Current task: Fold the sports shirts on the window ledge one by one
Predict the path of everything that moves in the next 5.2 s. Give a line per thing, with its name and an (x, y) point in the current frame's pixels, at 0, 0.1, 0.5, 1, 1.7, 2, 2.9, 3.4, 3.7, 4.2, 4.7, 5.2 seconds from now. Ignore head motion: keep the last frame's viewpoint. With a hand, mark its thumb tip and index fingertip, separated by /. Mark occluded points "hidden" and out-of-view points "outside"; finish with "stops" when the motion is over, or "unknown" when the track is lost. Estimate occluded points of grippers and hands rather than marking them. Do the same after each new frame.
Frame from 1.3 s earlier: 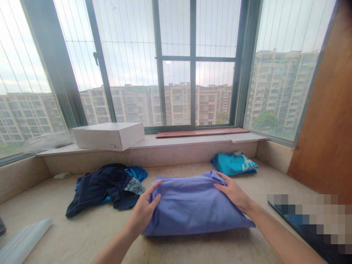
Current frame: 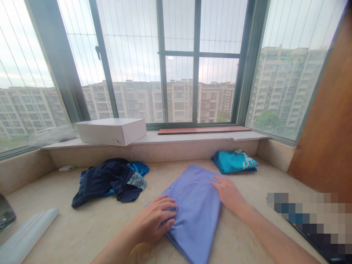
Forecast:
lavender sports shirt: (194, 207) (194, 207) (188, 203) (186, 194) (189, 209) (188, 228) (194, 220) (194, 215) (189, 211) (188, 203) (187, 198) (188, 201)
left hand: (174, 222)/(180, 219) (175, 226)/(182, 209) (174, 220)/(176, 201) (174, 221)/(177, 202) (169, 206)/(170, 205) (172, 205)/(170, 195) (170, 204)/(170, 193) (167, 195)/(169, 192) (163, 203)/(178, 195) (172, 211)/(178, 208) (183, 230)/(188, 209) (178, 222)/(184, 206)
right hand: (213, 189)/(208, 185) (209, 193)/(205, 187) (202, 216)/(195, 205) (200, 233)/(190, 226) (213, 195)/(211, 202) (207, 201)/(204, 185) (211, 198)/(205, 194) (210, 191)/(206, 181) (207, 202)/(201, 198) (201, 218)/(194, 208) (202, 229)/(191, 222) (204, 200)/(200, 202)

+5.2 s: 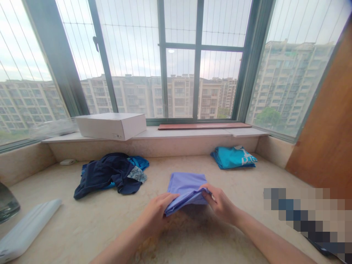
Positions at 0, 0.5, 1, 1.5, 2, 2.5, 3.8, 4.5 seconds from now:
lavender sports shirt: (186, 194) (187, 206) (190, 205) (201, 185) (197, 195) (195, 198) (194, 193) (205, 186)
left hand: (176, 213)/(183, 199) (175, 202)/(175, 183) (173, 200)/(181, 195) (192, 205)/(197, 207) (184, 195)/(185, 195) (178, 192)/(183, 192) (173, 189)/(182, 193) (167, 184)/(170, 184)
right hand: (202, 193)/(198, 195) (201, 191)/(200, 185) (198, 199)/(198, 189) (202, 194)/(195, 190) (187, 248)/(172, 250) (193, 213)/(184, 195) (177, 245)/(174, 205) (191, 207)/(195, 175)

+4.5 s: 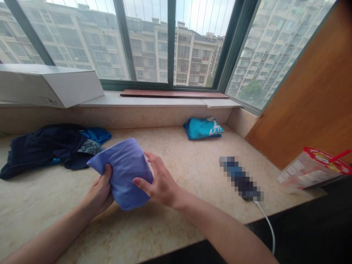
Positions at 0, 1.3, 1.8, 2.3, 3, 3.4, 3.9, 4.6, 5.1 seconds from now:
lavender sports shirt: (126, 172) (164, 140) (174, 141) (187, 132) (198, 123) stops
navy shirt with patterned shoulders: (49, 147) (49, 147) (49, 147) (49, 147) (49, 147) (49, 147) (45, 155) (103, 171) (134, 166)
left hand: (115, 162)/(122, 160) (143, 154)/(142, 152) (150, 158)/(152, 159) (146, 159)/(153, 168) (142, 163)/(153, 169) (115, 155)/(125, 157) (67, 162)/(72, 153) (119, 194)/(132, 189) (111, 180)/(123, 163)
right hand: (133, 185)/(144, 152) (169, 147)/(171, 144) (183, 141)/(184, 142) unknown

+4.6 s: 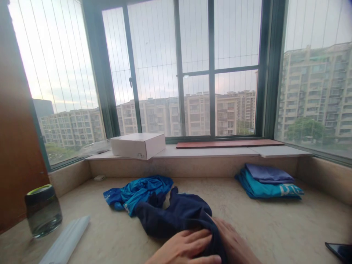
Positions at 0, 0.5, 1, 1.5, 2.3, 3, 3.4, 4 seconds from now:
navy shirt with patterned shoulders: (179, 220) (200, 222) (203, 225) (197, 213) (195, 218) (208, 229) (200, 230) (211, 232)
left hand: (200, 259)/(217, 256) (180, 235)/(191, 214) (196, 239)/(200, 219) (170, 201)/(173, 195) (173, 201)/(178, 199) (201, 233)/(205, 245) (178, 205)/(187, 208) (206, 261)/(205, 225)

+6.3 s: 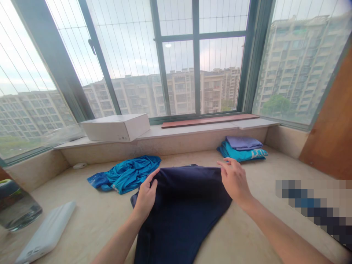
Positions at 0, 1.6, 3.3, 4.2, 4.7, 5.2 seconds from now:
navy shirt with patterned shoulders: (181, 205) (164, 213) (143, 232) (169, 211) (178, 209) (192, 240)
left hand: (159, 179)/(159, 169) (160, 176)/(164, 176) (98, 202)/(100, 190) (145, 161)/(146, 156) (161, 210)/(162, 198) (173, 219)/(171, 217)
right hand: (221, 168)/(215, 164) (199, 193)/(194, 175) (182, 203)/(179, 211) (203, 134)/(205, 127) outside outside

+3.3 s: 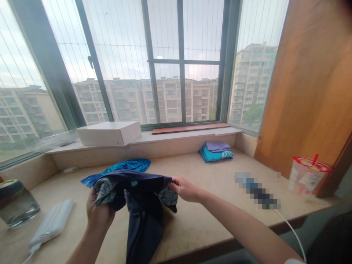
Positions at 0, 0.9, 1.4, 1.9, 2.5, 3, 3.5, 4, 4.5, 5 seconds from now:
navy shirt with patterned shoulders: (140, 203) (157, 195) (164, 195) (173, 212) (177, 216) (181, 203) (182, 204) (176, 205) (172, 209) (173, 210)
left hand: (112, 183)/(109, 179) (139, 162)/(140, 157) (151, 199)/(152, 191) (160, 203)/(159, 203) (166, 197)/(167, 191) (161, 175)/(159, 170) (171, 179)/(170, 173) (171, 178)/(167, 171) (144, 177)/(141, 172) (147, 176)/(149, 172)
right hand: (166, 185)/(165, 192) (181, 140)/(184, 136) (177, 249)/(170, 240) (214, 232)/(212, 240) (177, 186)/(176, 180) (198, 170)/(199, 167) (200, 169)/(201, 166) (185, 180)/(180, 175) (182, 184)/(180, 177) (181, 185)/(179, 177)

